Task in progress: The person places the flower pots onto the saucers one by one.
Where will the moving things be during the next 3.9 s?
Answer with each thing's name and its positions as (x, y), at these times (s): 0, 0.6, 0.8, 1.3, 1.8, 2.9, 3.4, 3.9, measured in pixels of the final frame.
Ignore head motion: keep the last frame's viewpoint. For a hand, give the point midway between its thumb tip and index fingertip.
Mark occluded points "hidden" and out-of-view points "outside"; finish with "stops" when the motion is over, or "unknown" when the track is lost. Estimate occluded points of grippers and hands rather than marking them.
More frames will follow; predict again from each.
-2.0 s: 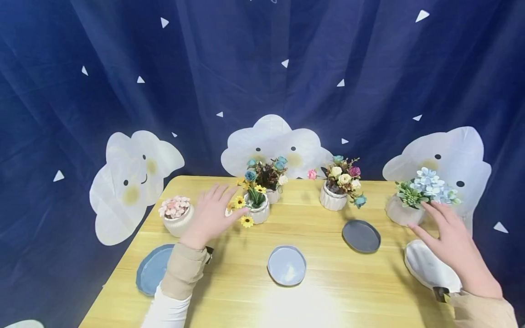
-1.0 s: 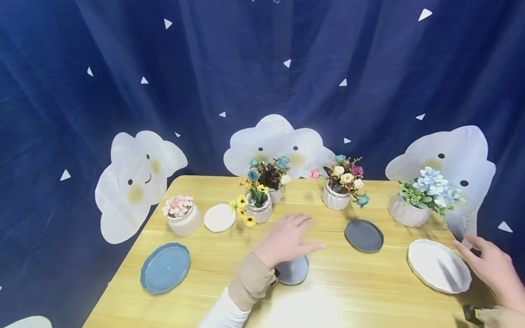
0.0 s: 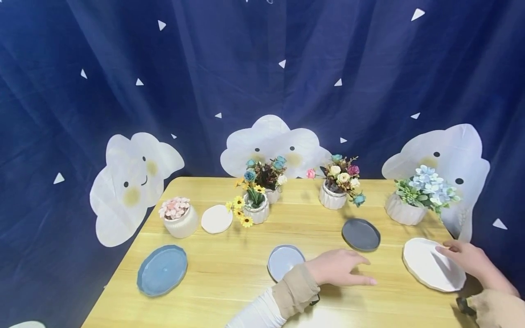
large white saucer: (434, 264) (418, 270) stops
left hand: (373, 274) (372, 274) (380, 278) (388, 279) (391, 274) (389, 269) (389, 267) (388, 265)
right hand: (442, 247) (429, 254) (427, 251) (429, 234) (423, 217) unknown

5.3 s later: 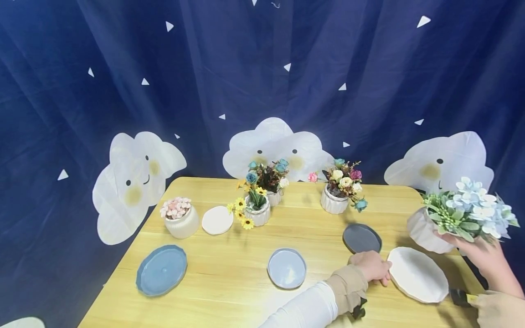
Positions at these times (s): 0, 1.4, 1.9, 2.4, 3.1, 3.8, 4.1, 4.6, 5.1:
white pot of pale blue hydrangeas: (447, 221) (434, 259) stops
left hand: (390, 272) (390, 272) (390, 272) (390, 272) (389, 273) (390, 275) (388, 270) (372, 252) (359, 240)
right hand: (448, 216) (438, 258) (434, 264) (434, 262) (430, 263) (431, 267) (438, 269) (479, 269) (486, 245)

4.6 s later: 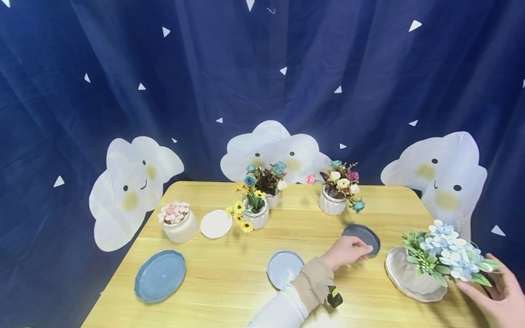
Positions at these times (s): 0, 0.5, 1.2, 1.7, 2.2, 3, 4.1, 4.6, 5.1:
left hand: (371, 252) (357, 240) (344, 227) (335, 215) (329, 208) (332, 199) (333, 195) stops
right hand: (476, 267) (482, 243) (421, 228) (382, 238) (361, 253) (367, 260) stops

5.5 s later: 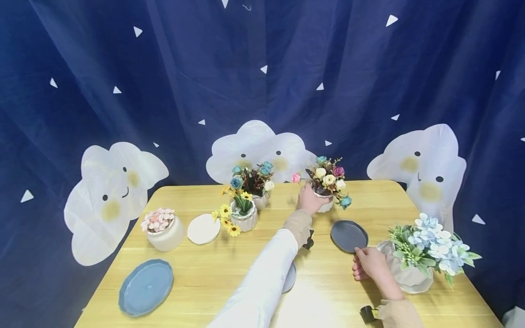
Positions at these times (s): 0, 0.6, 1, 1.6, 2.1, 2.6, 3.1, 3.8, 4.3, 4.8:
ribbed white pot of multicolored roses: (325, 190) (332, 189) (339, 194) (351, 208) (355, 216) (355, 222) (355, 224) stops
left hand: (322, 191) (329, 189) (337, 193) (349, 207) (353, 216) (355, 221) (355, 224) (354, 226) (353, 225) (351, 229)

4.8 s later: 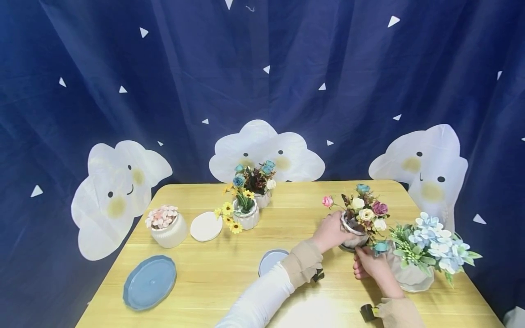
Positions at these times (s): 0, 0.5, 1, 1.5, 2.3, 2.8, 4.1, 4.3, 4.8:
small light blue saucer: (272, 261) (272, 261) (272, 261) (272, 261) (272, 261) (271, 269) (303, 247) stops
left hand: (351, 228) (340, 227) (312, 225) (289, 221) (269, 219) (262, 221) (241, 224) (240, 221) (244, 214)
right hand: (355, 256) (355, 255) (353, 256) (340, 259) (301, 265) (295, 267) (322, 252) stops

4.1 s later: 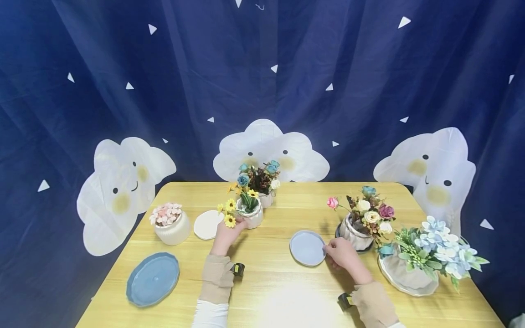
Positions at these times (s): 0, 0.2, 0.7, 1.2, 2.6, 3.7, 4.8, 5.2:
white pot of yellow sunflowers: (248, 210) (248, 210) (248, 210) (248, 210) (249, 209) (274, 208) (306, 224) (311, 228)
left hand: (245, 223) (244, 220) (248, 213) (251, 212) (247, 206) (276, 205) (308, 224) (314, 228)

